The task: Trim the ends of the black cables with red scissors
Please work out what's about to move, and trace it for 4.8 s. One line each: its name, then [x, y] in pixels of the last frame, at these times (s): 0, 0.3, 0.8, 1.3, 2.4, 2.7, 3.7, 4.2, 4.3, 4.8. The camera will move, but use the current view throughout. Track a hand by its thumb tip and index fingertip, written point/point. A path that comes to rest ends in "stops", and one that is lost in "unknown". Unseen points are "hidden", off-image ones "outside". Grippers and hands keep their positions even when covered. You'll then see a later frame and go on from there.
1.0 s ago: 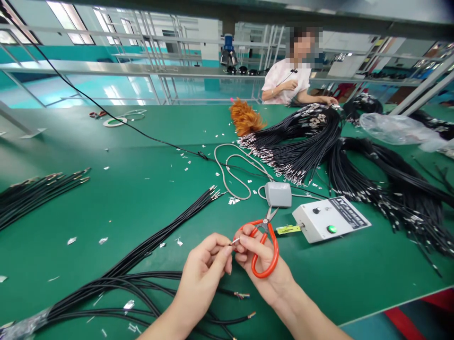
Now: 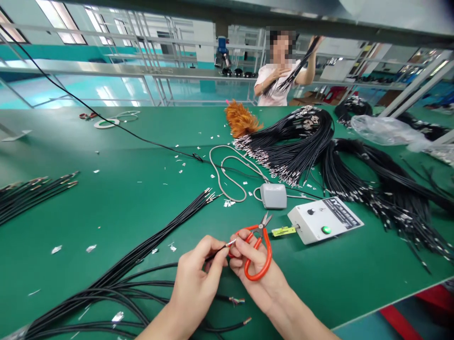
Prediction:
red-handled scissors: [258, 243] [246, 225] [243, 221] [252, 221] [230, 249] [248, 232] [235, 249] stops
black cable: [211, 255] [203, 238] [204, 234] [203, 235] [206, 246] [196, 233] [195, 237] [195, 236] [187, 222] [192, 237]
left hand: [227, 250]/[229, 259] [220, 232]/[220, 238] [220, 225]/[219, 240] [214, 236]/[222, 232] [220, 245]/[221, 260] [209, 229]/[213, 232] [211, 231]/[213, 236] [206, 227]/[209, 232] [200, 220]/[202, 225] [209, 226]/[209, 235]
right hand: [237, 240]/[241, 237] [226, 223]/[232, 221] [222, 224]/[230, 222] [226, 228]/[233, 227] [233, 241]/[228, 247] [227, 225]/[234, 233] [213, 249]/[229, 269] [210, 251]/[240, 258] [211, 249]/[240, 257] [212, 248]/[229, 268]

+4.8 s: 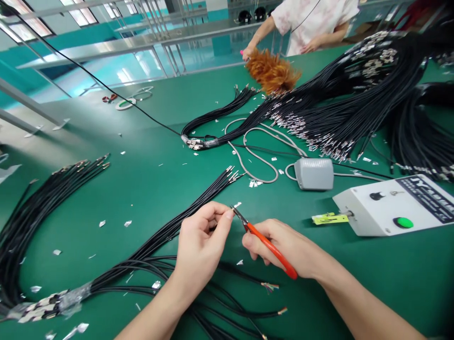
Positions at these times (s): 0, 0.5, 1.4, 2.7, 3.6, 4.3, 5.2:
red-handled scissors: [265, 241] [267, 239] [258, 240] [281, 257] [291, 230] [296, 237] [265, 232]
black cable: [215, 224] [217, 227] [213, 218] [230, 244] [229, 241] [226, 241] [209, 228]
left hand: [234, 213]/[235, 222] [239, 216]/[239, 227] [230, 207]/[231, 220] [260, 254]/[272, 272] [242, 236]/[254, 238] [240, 235]/[252, 218] [227, 215]/[236, 204]
right hand: [239, 237]/[260, 259] [241, 240]/[260, 265] [236, 241]/[266, 248] [274, 257]/[281, 263] [277, 223]/[281, 220] [253, 231]/[272, 232] [247, 234]/[267, 232]

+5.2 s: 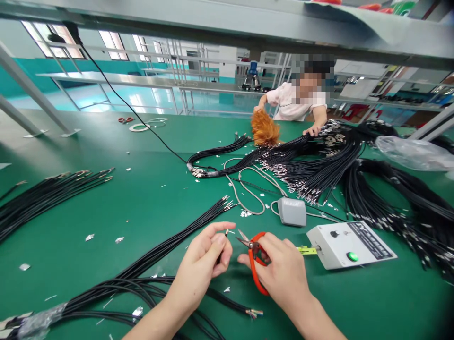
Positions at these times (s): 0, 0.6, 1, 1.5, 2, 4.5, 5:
black cable: [214, 243] [215, 243] [215, 243] [217, 245] [219, 243] hidden [219, 234]
right hand: [241, 254]/[256, 256] [242, 245]/[257, 251] [244, 244]/[259, 252] [240, 249]/[257, 258] [243, 247]/[260, 253] unknown

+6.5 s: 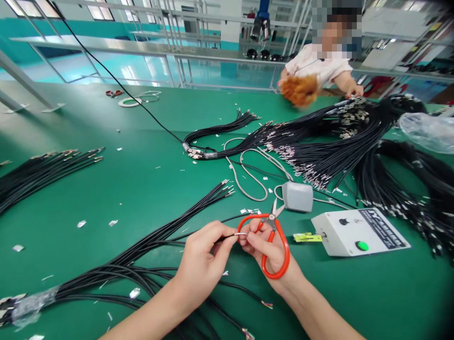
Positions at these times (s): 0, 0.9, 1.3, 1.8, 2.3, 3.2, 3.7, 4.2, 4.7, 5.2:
red-handled scissors: [268, 234] [265, 234] [261, 233] [267, 232] [263, 229] [263, 236] [261, 238] [267, 240] [265, 260] [256, 267]
black cable: [220, 240] [221, 241] [216, 242] [220, 242] [218, 243] [217, 245] [216, 245] [218, 242] [208, 240] [204, 245]
left hand: [234, 234]/[238, 245] [232, 237]/[238, 243] [232, 236]/[233, 250] [234, 237]/[236, 253] [235, 237]/[235, 249] [230, 241]/[235, 247] [230, 240]/[232, 247] [232, 237]/[232, 252] [227, 231]/[227, 238] [225, 235]/[226, 247]
right hand: [246, 234]/[250, 233] [243, 236]/[249, 232] [240, 234]/[246, 230] [243, 233]/[249, 230] [242, 231]/[248, 230] [244, 234]/[249, 232] [240, 236]/[247, 233] [241, 233]/[252, 238] [238, 252]/[251, 259] [226, 262]/[243, 282]

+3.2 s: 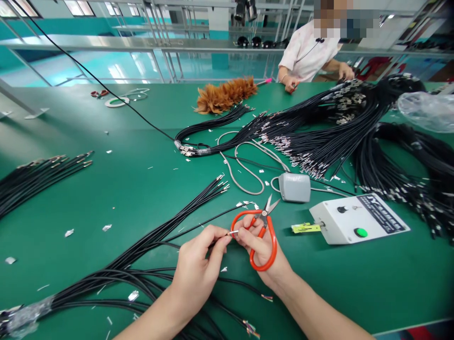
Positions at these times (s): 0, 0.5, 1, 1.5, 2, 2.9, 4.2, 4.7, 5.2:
red-handled scissors: [260, 230] [258, 233] [263, 235] [262, 255] [253, 262] [253, 260] [250, 260] [244, 259] [255, 264]
black cable: [213, 243] [211, 243] [213, 240] [202, 239] [198, 244] stops
left hand: [226, 238]/[231, 243] [226, 237]/[229, 243] [228, 234]/[229, 248] [221, 229]/[223, 236] [219, 233]/[222, 245] [220, 235]/[219, 248] [218, 232]/[218, 246] [217, 230]/[217, 245] [222, 236]/[216, 250]
right hand: [239, 230]/[245, 228] [235, 232]/[243, 228] [236, 230]/[248, 233] [234, 248]/[248, 254] [222, 260]/[241, 278] [218, 258]/[246, 275] [217, 258]/[243, 270] [217, 257]/[249, 263] [222, 264]/[249, 273]

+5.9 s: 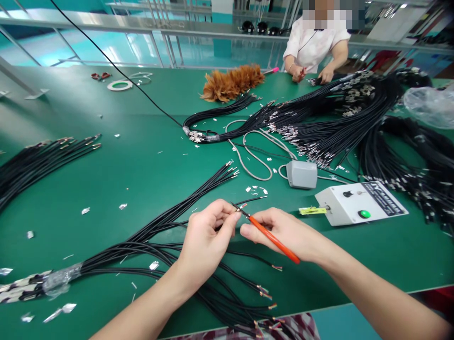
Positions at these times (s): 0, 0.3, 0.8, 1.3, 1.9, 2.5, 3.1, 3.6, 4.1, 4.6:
red-handled scissors: [268, 235] [268, 237] [289, 217] [277, 224] [261, 245] [285, 222] [286, 207] [278, 213] [271, 212] [263, 219]
black cable: [220, 225] [220, 226] [222, 221] [231, 231] [232, 242] [236, 234] [228, 218] [224, 219] [225, 217] [220, 212]
left hand: [241, 214]/[239, 223] [238, 215]/[239, 224] [238, 212]/[241, 225] [247, 227]/[250, 242] [255, 233]/[255, 249] [253, 232]/[253, 247] [240, 217]/[243, 220] [245, 211]/[244, 220] [238, 208]/[239, 201] [236, 204]/[238, 200]
right hand: [240, 234]/[267, 239] [239, 233]/[270, 235] [260, 219]/[273, 226] [260, 224]/[265, 227] [269, 231]/[270, 240] [264, 234]/[270, 230] [266, 214]/[270, 209] [249, 212]/[262, 210] [241, 211]/[256, 208] [242, 206]/[251, 211]

